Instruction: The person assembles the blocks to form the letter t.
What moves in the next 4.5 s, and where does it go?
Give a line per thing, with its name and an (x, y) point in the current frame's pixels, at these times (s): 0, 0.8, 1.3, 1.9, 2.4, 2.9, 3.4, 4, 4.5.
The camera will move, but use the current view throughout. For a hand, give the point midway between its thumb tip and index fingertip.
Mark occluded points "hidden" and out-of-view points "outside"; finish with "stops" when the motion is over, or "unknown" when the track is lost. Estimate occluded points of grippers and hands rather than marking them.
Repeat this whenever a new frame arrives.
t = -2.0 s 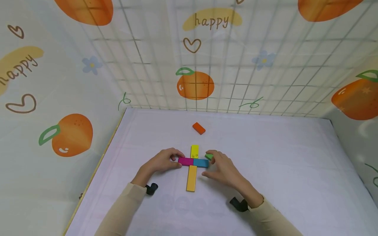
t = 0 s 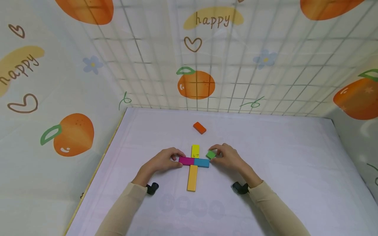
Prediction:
green square block: (211, 155) (212, 164) (207, 174) (200, 187) (199, 194) (198, 198) (197, 198) stops
right hand: (209, 155) (210, 164) (205, 175) (198, 187) (196, 194) (195, 198) stops

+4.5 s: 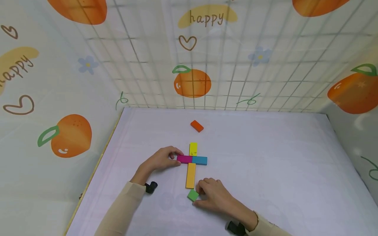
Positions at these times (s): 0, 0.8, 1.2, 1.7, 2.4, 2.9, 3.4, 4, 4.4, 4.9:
right hand: (195, 198) (196, 198) (196, 198) (199, 182) (205, 141) (203, 130) (200, 130) (199, 130) (200, 130) (204, 131)

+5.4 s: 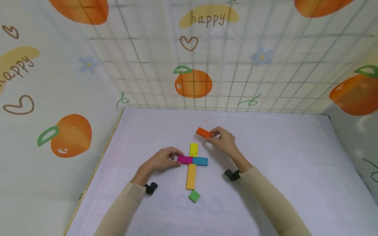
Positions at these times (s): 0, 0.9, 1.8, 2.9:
red-orange rectangular block: (204, 133) (209, 155) (211, 180) (209, 200)
right hand: (207, 136) (212, 159) (215, 184) (214, 201)

